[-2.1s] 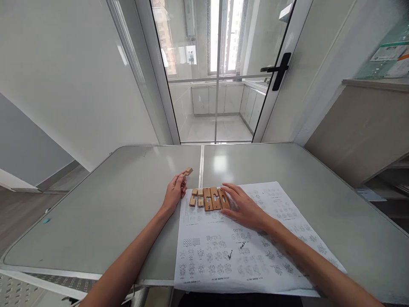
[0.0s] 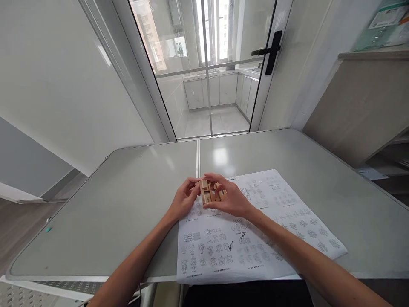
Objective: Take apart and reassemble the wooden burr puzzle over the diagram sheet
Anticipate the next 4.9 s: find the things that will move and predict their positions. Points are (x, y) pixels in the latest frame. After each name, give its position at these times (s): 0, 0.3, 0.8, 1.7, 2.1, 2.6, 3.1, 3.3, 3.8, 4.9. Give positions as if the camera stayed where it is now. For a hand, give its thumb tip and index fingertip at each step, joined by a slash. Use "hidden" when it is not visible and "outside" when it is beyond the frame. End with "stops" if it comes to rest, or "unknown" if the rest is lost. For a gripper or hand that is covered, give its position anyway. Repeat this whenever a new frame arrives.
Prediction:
small notched light wooden piece: (199, 182) (200, 182) (200, 181) (202, 197) (204, 189) (201, 191) (198, 177) (200, 180) (205, 181) (206, 189)
small notched light wooden piece: (205, 192) (207, 189) (207, 187) (208, 194) (210, 186) (208, 184) (212, 176) (209, 181) (203, 187) (203, 190)
left hand: (201, 185)/(203, 184) (200, 183)/(205, 183) (205, 189)/(205, 175) (205, 186)/(206, 194) (206, 189)/(206, 201) (200, 184)/(205, 197) (195, 178)/(201, 183) (201, 182)/(207, 184) (210, 193)/(209, 176) (208, 194)/(212, 184)
right hand: (203, 206)/(203, 176) (202, 207)/(205, 177) (204, 196)/(206, 177) (212, 186)/(207, 188) (216, 179)/(209, 178) (208, 191)/(204, 184) (222, 172)/(219, 176) (215, 179)/(214, 180) (211, 185)/(210, 185) (211, 184)/(215, 193)

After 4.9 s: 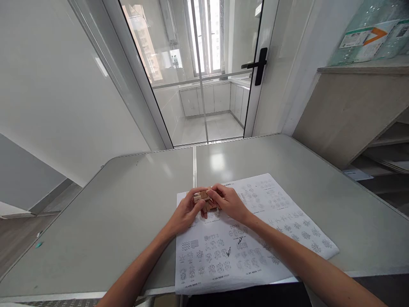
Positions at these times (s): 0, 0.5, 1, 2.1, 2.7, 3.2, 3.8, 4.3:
small notched light wooden piece: (203, 195) (202, 197) (176, 181) (191, 186) (192, 187) (199, 191) stops
small notched light wooden piece: (200, 197) (200, 200) (175, 183) (189, 186) (191, 188) (197, 194) stops
small notched light wooden piece: hidden hidden (189, 201) (197, 211) (205, 195) (208, 195) stops
left hand: (205, 201)/(209, 191) (214, 217)/(209, 191) (183, 180)/(182, 177) (201, 193)/(193, 178) (203, 198)/(194, 178) (209, 207)/(203, 184) stops
right hand: (208, 190)/(212, 199) (209, 188)/(216, 201) (208, 190)/(209, 198) (198, 218)/(196, 214) (207, 200)/(208, 189) (208, 202)/(202, 191) stops

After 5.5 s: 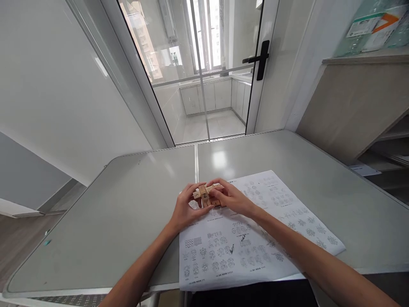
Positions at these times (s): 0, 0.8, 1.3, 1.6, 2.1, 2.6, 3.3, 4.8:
small notched light wooden piece: (203, 191) (205, 196) (211, 185) (233, 165) (242, 168) (249, 170) (257, 174) (257, 174)
small notched light wooden piece: (199, 193) (202, 198) (209, 188) (232, 166) hidden hidden (257, 174) (257, 174)
small notched light wooden piece: (206, 195) (208, 197) (213, 189) (235, 166) hidden hidden (259, 175) (259, 175)
flat notched brown wooden slat: (207, 200) (207, 200) (207, 200) (207, 200) (207, 200) (207, 200) (206, 197) (203, 181)
flat brown slat with oval slot: (224, 197) (224, 197) (224, 197) (224, 197) (224, 197) (224, 197) (224, 197) (220, 180)
left hand: (213, 206)/(208, 185) (212, 206)/(209, 187) (213, 205)/(200, 176) (215, 212)/(206, 181) (221, 213)/(217, 186) (218, 207)/(214, 185) (213, 210)/(207, 183) (191, 182)/(196, 191)
right hand: (212, 190)/(207, 188) (210, 190)/(208, 197) (214, 180)/(212, 184) (237, 163)/(236, 166) (245, 161)/(247, 160) (247, 171)/(246, 167) (222, 187)/(219, 179) (213, 194)/(215, 171)

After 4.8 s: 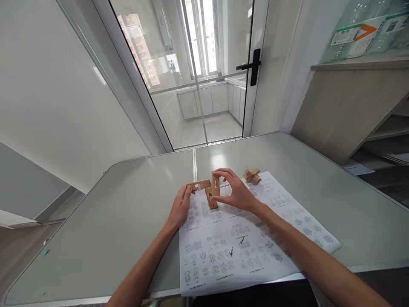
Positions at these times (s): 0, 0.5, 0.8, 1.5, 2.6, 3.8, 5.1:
flat notched brown wooden slat: (201, 185) (202, 186) (205, 186) (205, 187) (207, 187) (207, 190) (202, 196)
flat brown slat with oval slot: (215, 184) (214, 182) (214, 179) (212, 182) (210, 186) (211, 191) (203, 192)
left hand: (189, 186)/(195, 195) (195, 188)/(196, 198) (198, 191)/(200, 201) (199, 191)/(203, 202) (200, 192)/(202, 204) (201, 193)/(205, 204) (200, 192)/(201, 205)
right hand: (212, 197)/(212, 175) (212, 193)/(213, 172) (216, 187)/(212, 172) (215, 193)/(208, 173) (211, 200)/(205, 177) stops

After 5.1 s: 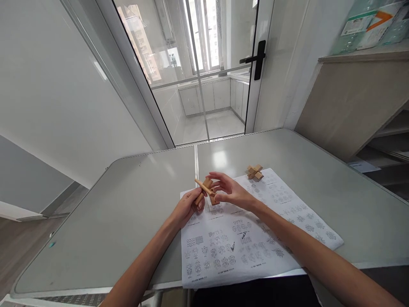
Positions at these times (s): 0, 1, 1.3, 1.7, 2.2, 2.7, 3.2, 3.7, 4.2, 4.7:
flat notched brown wooden slat: (203, 191) (195, 182) (197, 183) (201, 187) (203, 187) (204, 188) (202, 190) (202, 192) stops
flat notched brown wooden slat: (214, 198) (213, 191) (219, 179) (212, 184) (209, 190) (206, 189) (203, 189) (202, 189) (202, 194) (199, 198)
flat brown slat with oval slot: (204, 188) (195, 179) (196, 179) (199, 183) (200, 185) (202, 184) (207, 191) (207, 192) (207, 195) (204, 199)
left hand: (202, 188)/(202, 200) (196, 183)/(201, 183) (197, 184)/(201, 185) (200, 187)/(203, 193) (203, 192)/(203, 199) (203, 192)/(201, 203) (202, 189)/(206, 200) (210, 204)/(207, 202) (211, 204)/(208, 206) (208, 197)/(204, 184)
right hand: (212, 198)/(208, 175) (217, 191)/(215, 194) (217, 179)/(215, 181) (215, 183)/(209, 191) (212, 189)/(201, 189) (213, 189)/(203, 186) (212, 189)/(210, 190) (210, 190)/(208, 197) (212, 194)/(212, 201) (209, 198)/(209, 204)

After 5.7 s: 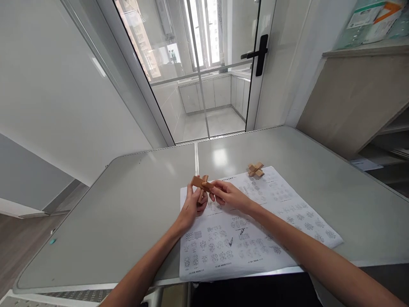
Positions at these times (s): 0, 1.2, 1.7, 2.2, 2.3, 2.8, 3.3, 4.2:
flat notched brown wooden slat: (203, 188) (206, 180) (210, 183) (208, 186) (208, 186) (208, 187) (209, 188) (217, 182)
flat notched brown wooden slat: (202, 184) (208, 176) (208, 181) (206, 184) (206, 184) (206, 185) (205, 188) (216, 180)
flat brown slat with oval slot: (204, 183) (212, 180) (214, 186) (212, 187) (212, 187) (212, 188) (212, 192) (220, 184)
left hand: (201, 187)/(202, 179) (202, 188)/(200, 177) (205, 191)/(209, 194) (204, 196)/(203, 196) (203, 196)/(203, 196) (204, 195)/(201, 199) (204, 196)/(204, 200) (197, 186)/(196, 195)
right hand: (209, 187)/(207, 193) (216, 182)/(211, 184) (215, 184)/(214, 187) (214, 187)/(210, 191) (214, 188)/(210, 191) (214, 188)/(211, 192) (212, 192)/(210, 196) (221, 182)/(224, 187)

